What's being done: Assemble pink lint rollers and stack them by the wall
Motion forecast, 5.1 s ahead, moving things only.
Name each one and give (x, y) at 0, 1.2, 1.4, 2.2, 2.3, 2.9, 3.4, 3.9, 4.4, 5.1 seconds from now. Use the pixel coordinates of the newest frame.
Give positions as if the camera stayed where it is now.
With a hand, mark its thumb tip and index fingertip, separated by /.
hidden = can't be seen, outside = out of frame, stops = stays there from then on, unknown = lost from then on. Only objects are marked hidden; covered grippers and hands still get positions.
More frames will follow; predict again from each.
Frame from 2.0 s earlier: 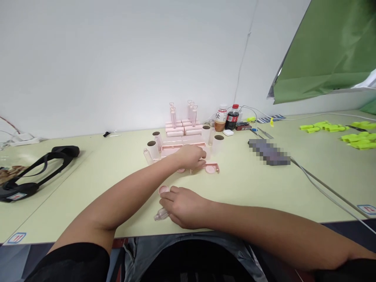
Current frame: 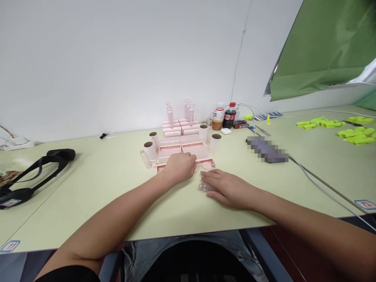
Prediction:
translucent pink roller handle: (206, 187) (180, 166) (170, 157) (218, 146) (213, 148) stops
pink handle plug with hanging loop: hidden (200, 172) (204, 178) (228, 139) (222, 142) (225, 141) (224, 154) (221, 154) stops
left hand: (206, 164)/(202, 166) (203, 160)/(199, 168) (179, 147)/(182, 162) (213, 179)/(209, 179) (213, 179)/(209, 182) (212, 182)/(210, 185) (210, 180)/(207, 184) (208, 178)/(204, 184) (197, 167)/(195, 172) (139, 137)/(142, 140)
right hand: (219, 192)/(211, 180) (199, 178)/(197, 182) (204, 183)/(203, 182) (228, 138)/(231, 139) (223, 143)/(226, 144) (228, 140)/(233, 140) (231, 157)/(235, 157) (232, 159)/(229, 154) (230, 159)/(228, 150) (230, 158)/(228, 148)

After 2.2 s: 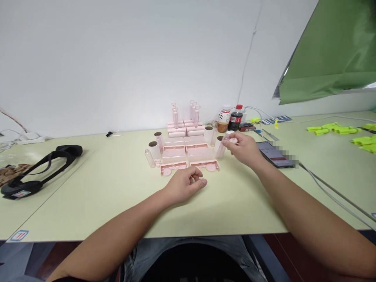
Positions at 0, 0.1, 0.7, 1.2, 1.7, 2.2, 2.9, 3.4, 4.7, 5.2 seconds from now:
pink handle plug with hanging loop: (233, 141) (227, 145) (229, 144) (229, 157) (225, 156) stops
left hand: (216, 181)/(212, 181) (216, 182)/(212, 184) (215, 184)/(213, 187) (214, 181)/(210, 186) (212, 180)/(207, 185) (200, 168)/(199, 173) (144, 136)/(147, 139) (143, 138)/(149, 142) (160, 155)/(158, 153) (160, 156)/(158, 153)
right hand: (233, 141)/(236, 142) (228, 145)/(231, 146) (233, 143)/(238, 142) (235, 160)/(239, 160) (236, 162)/(234, 156) (234, 162)/(232, 152) (234, 161)/(233, 151) (238, 158)/(235, 150) (231, 147)/(232, 145) (232, 148)/(231, 146)

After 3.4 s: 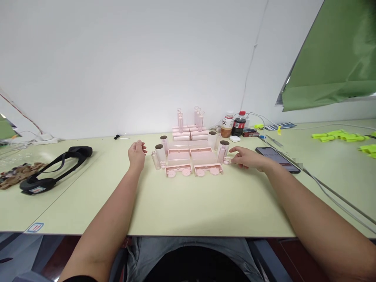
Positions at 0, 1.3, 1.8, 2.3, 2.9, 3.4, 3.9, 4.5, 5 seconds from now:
left hand: (150, 141)/(155, 145) (165, 157)/(163, 156) stops
right hand: (241, 162)/(239, 154) (235, 151)/(235, 150) (235, 152)/(235, 151) (237, 156)/(235, 150) (239, 158)/(233, 150) (237, 155)/(234, 146) (242, 149)/(233, 142) (242, 147)/(237, 137) (235, 152)/(229, 147)

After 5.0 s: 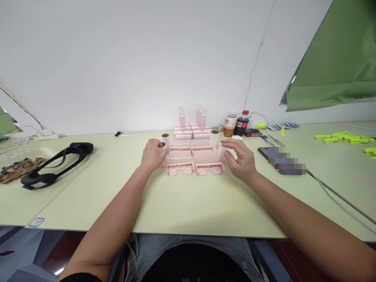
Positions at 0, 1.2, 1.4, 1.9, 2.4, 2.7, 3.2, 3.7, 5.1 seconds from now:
round pink end cap: (202, 172) (202, 172) (202, 172) (202, 172) (205, 179) (205, 181) (211, 164) (203, 165) (200, 156)
white adhesive paper roll: (224, 150) (243, 129) (213, 153) (185, 164) (189, 162) (188, 161) (192, 166) (195, 169) (193, 163)
left hand: (176, 149)/(174, 147) (183, 147)/(184, 147) (201, 163)/(201, 149) (203, 168)/(201, 155) (205, 170)/(203, 152) (205, 170)/(204, 152) (206, 175)/(207, 155) (209, 180)/(209, 154) (207, 173)/(206, 151)
right hand: (237, 151)/(232, 146) (264, 131)/(265, 130) (234, 146)/(233, 150) (216, 174)/(211, 174) (215, 182)/(215, 179) (217, 183)/(216, 182) (222, 165)/(226, 166) (216, 169)/(217, 168) (223, 167)/(221, 156)

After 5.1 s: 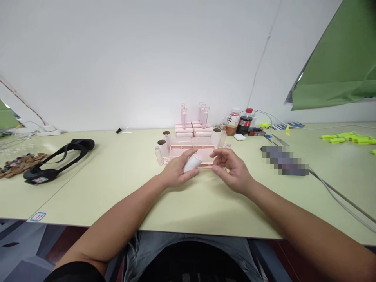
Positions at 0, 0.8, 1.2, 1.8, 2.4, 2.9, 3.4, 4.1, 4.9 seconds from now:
round pink end cap: hidden hidden (207, 178) (208, 168) (210, 168) (208, 170) (209, 162) stops
white adhesive paper roll: (193, 161) (189, 168) (187, 163) (191, 165) (194, 165) (196, 165) (195, 158) (196, 160) (195, 162)
left hand: (207, 172)/(207, 149) (193, 150)/(184, 161) (189, 146)/(184, 158) (193, 150)/(183, 160) (195, 152)/(185, 161) (200, 155)/(187, 161) (198, 155)/(185, 159) (208, 167)/(205, 156) (207, 169)/(205, 158)
right hand: (224, 166)/(222, 155) (218, 180)/(216, 175) (216, 180)/(219, 182) (214, 171)/(216, 172) (215, 169)/(210, 169) (216, 172)/(207, 165) (218, 161)/(212, 154) (219, 165)/(216, 152) (217, 163)/(213, 158)

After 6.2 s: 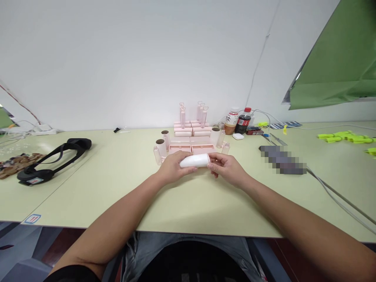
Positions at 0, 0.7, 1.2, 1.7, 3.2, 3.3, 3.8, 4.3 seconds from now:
pink lint roller housing: (207, 165) (207, 165) (208, 164) (208, 172) (201, 182) (201, 183) (202, 182) (204, 183)
round pink end cap: (209, 159) (204, 152) (188, 145) (185, 141) (201, 157) (203, 159) (209, 168) (207, 174)
white adhesive paper roll: (195, 161) (193, 159) (184, 157) (182, 155) (194, 169) (195, 171) (197, 173) (198, 175)
left hand: (208, 169)/(205, 157) (207, 166)/(205, 148) (200, 161)/(196, 141) (199, 157)/(193, 139) (210, 171)/(209, 151) (210, 174)/(211, 153) (207, 182)/(219, 162) (218, 183)/(215, 175)
right hand: (216, 164)/(214, 156) (213, 176)/(212, 152) (229, 164)/(228, 164) (232, 173)/(236, 174) (217, 162)/(216, 169) (217, 163)/(216, 169) (218, 165)/(213, 175) (216, 177)/(215, 181)

